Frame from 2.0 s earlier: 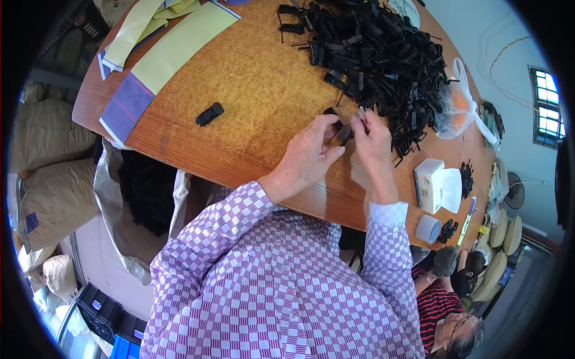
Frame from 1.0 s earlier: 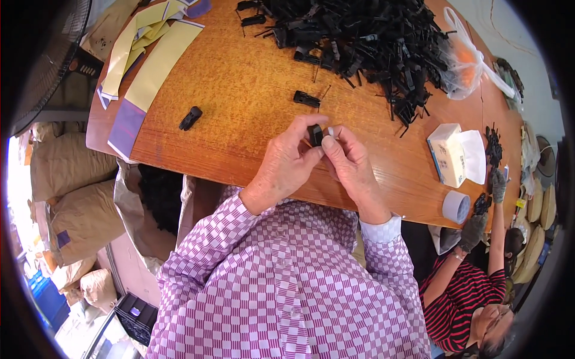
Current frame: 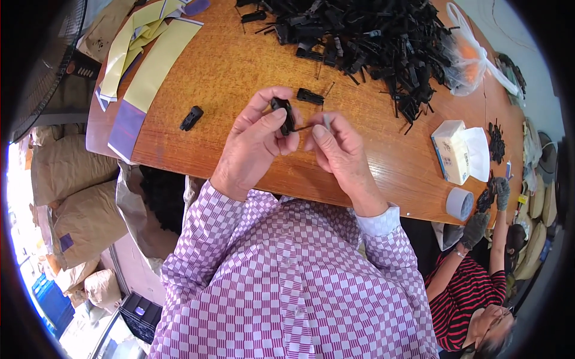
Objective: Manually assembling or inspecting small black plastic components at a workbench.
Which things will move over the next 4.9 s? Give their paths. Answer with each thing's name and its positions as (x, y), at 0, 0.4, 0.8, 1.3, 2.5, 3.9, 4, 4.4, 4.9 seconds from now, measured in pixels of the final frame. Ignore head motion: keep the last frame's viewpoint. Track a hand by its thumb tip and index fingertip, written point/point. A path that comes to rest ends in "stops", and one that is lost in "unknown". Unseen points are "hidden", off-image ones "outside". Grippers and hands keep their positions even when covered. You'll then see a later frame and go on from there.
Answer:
small metal trimming knife: (326, 120) (304, 122) (304, 120) (301, 127) (287, 107) (313, 126) (322, 126) (331, 121) (314, 116)
black plastic part: (283, 115) (284, 140) (282, 130) (297, 124) (209, 104) stops
black plastic part: (310, 97) (310, 97) (310, 97) (310, 97) (286, 125) (307, 127) (310, 120) (299, 129) (291, 132)
left hand: (281, 111)/(289, 94) (281, 133)/(299, 118) (284, 138)/(293, 115) (295, 132)/(301, 112) (294, 139)/(286, 95) (310, 137)/(312, 116) (313, 133)/(315, 108) (298, 127)/(307, 104) (295, 143)/(306, 117)
right hand: (318, 127)/(311, 124) (295, 131)/(286, 125) (299, 127)/(292, 126) (303, 129)/(292, 124) (280, 116)/(282, 124) (313, 132)/(310, 135) (324, 130)/(317, 132) (319, 130)/(311, 122) (297, 127)/(291, 121)

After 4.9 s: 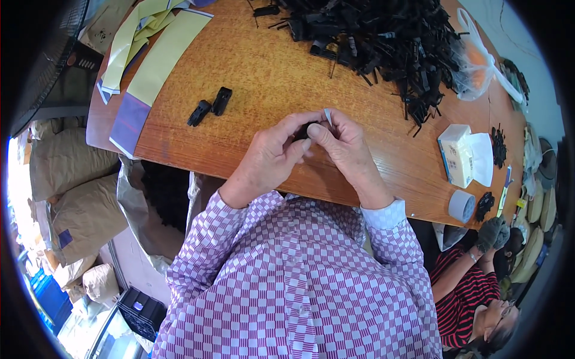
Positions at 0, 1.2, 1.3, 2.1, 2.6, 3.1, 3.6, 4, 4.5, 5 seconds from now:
small metal trimming knife: (328, 116) hidden hidden (348, 104) (320, 117) (304, 108) (346, 109) (357, 113) (321, 118) (296, 109)
black plastic part: (305, 131) hidden hidden (229, 114) stops
black plastic part: (323, 52) (324, 47) (324, 50) (334, 111) (313, 116) (296, 113) (308, 115) (337, 133) (319, 114) (292, 109)
left hand: (309, 142)/(320, 116) (237, 122)/(239, 101) (252, 120)/(254, 91) (340, 129)/(337, 95) (319, 126)/(318, 107) (302, 122)/(301, 101) (309, 112)/(316, 90) (338, 137)/(349, 115) (314, 124)/(322, 103) (289, 119)/(295, 98)
right hand: (311, 126)/(304, 120) (327, 65)/(337, 55) (329, 65)/(338, 60) (347, 110)/(338, 116) (325, 121)/(321, 124) (305, 114)/(303, 119) (334, 116)/(325, 110) (344, 124)/(332, 118) (332, 117)/(314, 109) (297, 112)/(289, 103)

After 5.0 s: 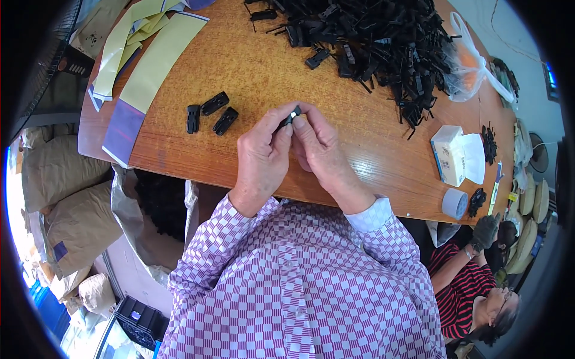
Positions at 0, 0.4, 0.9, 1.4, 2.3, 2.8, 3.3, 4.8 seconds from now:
small metal trimming knife: (294, 116) (329, 112) (367, 109) (351, 114) (318, 124) (342, 119) (355, 126) hidden
black plastic part: (291, 116) (256, 116) (214, 118) stops
black plastic part: hidden hidden (340, 87) (329, 120) (311, 128) (300, 122) (333, 142) hidden
left hand: (288, 126)/(294, 105) (226, 125)/(230, 108) (308, 116)/(298, 86) (340, 129)/(337, 110) (314, 135)/(316, 117) (299, 120)/(307, 96) (336, 151)/(343, 126) (207, 118)/(212, 95)
right hand: (295, 119)/(286, 110) (350, 95)/(358, 85) (357, 113)/(355, 116) (349, 146)/(346, 143) (320, 131)/(319, 135) (330, 126)/(321, 122) (339, 137)/(329, 132) (335, 75)/(353, 73)

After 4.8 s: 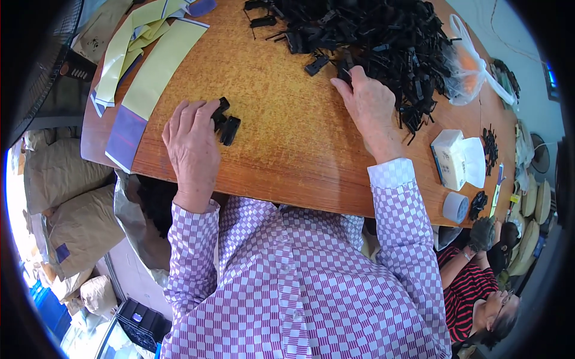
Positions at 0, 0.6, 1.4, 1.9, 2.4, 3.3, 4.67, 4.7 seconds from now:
small metal trimming knife: hidden (371, 98) hidden hidden (319, 148) hidden (315, 149) (314, 149)
black plastic part: (344, 73) (359, 93) (351, 170) (326, 153) (313, 142) (314, 129) (306, 144) (304, 144)
black plastic part: (316, 65) (341, 93) (336, 96) stops
left hand: (210, 124)/(215, 101) (297, 123)/(303, 111) (340, 158)/(353, 153) (330, 166)/(333, 139) (314, 155)/(318, 128) (314, 141)/(314, 115) (311, 156)/(311, 133) (309, 156)/(310, 134)
right hand: (337, 81)/(354, 79) (366, 104)/(362, 107) (357, 172)/(349, 156) (337, 158)/(325, 145) (323, 153)/(311, 142) (328, 137)/(317, 128) (320, 153)/(314, 157) (319, 153)/(313, 157)

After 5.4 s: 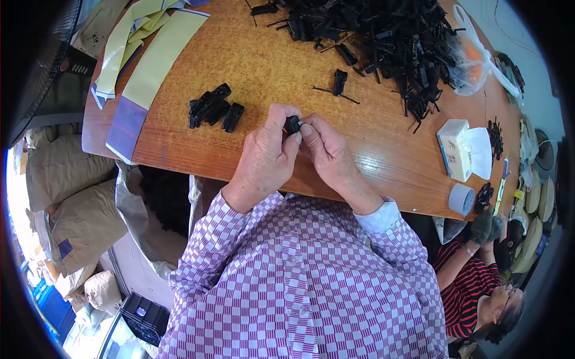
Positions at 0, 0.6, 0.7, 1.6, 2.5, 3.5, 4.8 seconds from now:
small metal trimming knife: (301, 123) (356, 107) (364, 105) hidden (320, 129) (363, 125) (327, 131)
black plastic part: (293, 125) (257, 104) (265, 111) stops
black plastic part: (339, 83) (344, 81) (348, 82) (325, 123) (313, 128) (321, 124) (322, 127)
left hand: (294, 134)/(294, 116) (257, 111)/(261, 82) (282, 117)/(273, 79) (334, 134)/(330, 108) (320, 138)/(317, 122) (321, 122)/(327, 100) (318, 135)/(326, 115)
right hand: (301, 129)/(299, 135) (353, 105)/(358, 104) (355, 106)/(360, 104) (348, 141)/(344, 136) (324, 134)/(321, 136) (352, 129)/(345, 131) (335, 132)/(320, 123)

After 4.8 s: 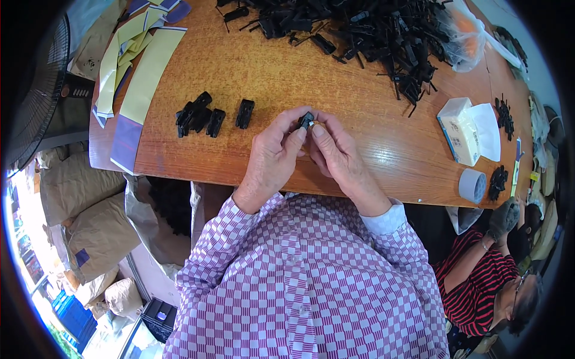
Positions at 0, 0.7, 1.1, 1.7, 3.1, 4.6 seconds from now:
small metal trimming knife: (311, 125) (309, 123) (317, 112) (315, 121) (341, 64) (307, 134)
black plastic part: (305, 121) (304, 122) (313, 111) (314, 118) (225, 104) (219, 95)
black plastic part: (323, 43) (323, 43) (323, 43) (323, 43) (323, 57) (298, 130)
left hand: (302, 130)/(309, 108) (304, 132)/(310, 111) (312, 122)/(317, 101) (311, 128)/(317, 109) (227, 115)/(224, 96) (305, 143)/(300, 118)
right hand: (317, 125)/(304, 117) (314, 121)/(304, 112) (322, 114)/(306, 104) (318, 127)/(307, 113) (332, 68)/(333, 61) (314, 138)/(309, 135)

